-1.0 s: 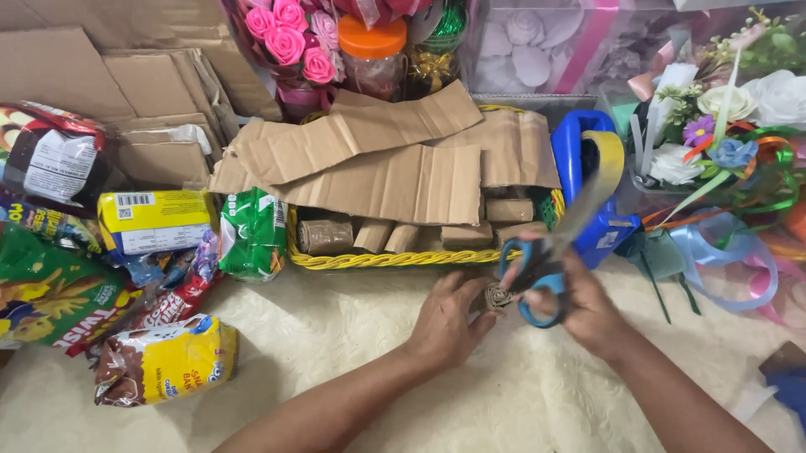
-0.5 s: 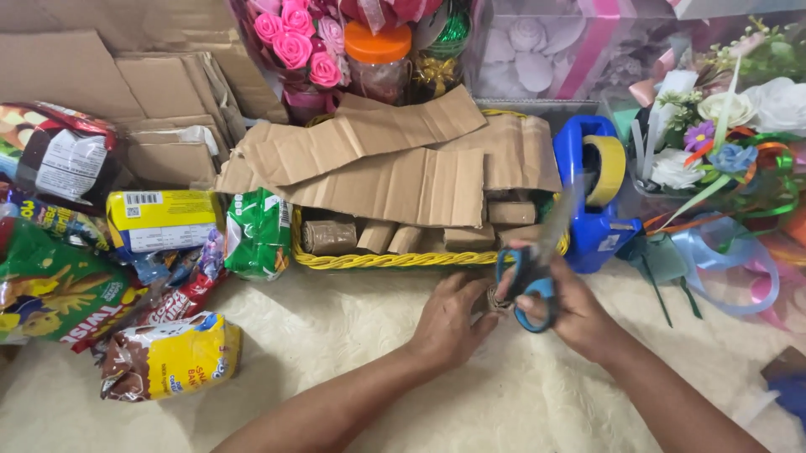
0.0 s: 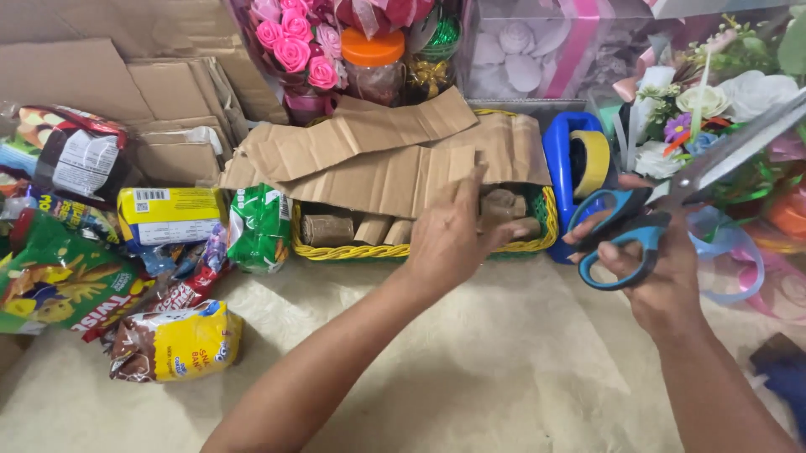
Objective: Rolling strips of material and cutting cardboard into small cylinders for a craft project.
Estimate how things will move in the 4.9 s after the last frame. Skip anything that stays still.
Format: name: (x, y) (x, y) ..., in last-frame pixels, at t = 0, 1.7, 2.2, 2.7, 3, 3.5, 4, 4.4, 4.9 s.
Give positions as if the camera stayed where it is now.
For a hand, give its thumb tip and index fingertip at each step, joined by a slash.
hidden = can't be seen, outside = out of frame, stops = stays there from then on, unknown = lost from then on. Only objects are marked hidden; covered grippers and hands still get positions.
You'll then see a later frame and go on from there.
blue-handled scissors: (657, 211) (580, 219) (525, 200) (504, 181) (505, 185) (496, 190) (505, 180) (511, 172) (521, 160)
right hand: (603, 247)/(620, 185) (558, 267)/(558, 204) (522, 230)/(525, 176) (518, 203)/(513, 165) (520, 208)/(513, 175) (507, 211)/(509, 182) (518, 200)/(514, 171) (527, 193)/(520, 167) (532, 198)/(540, 163)

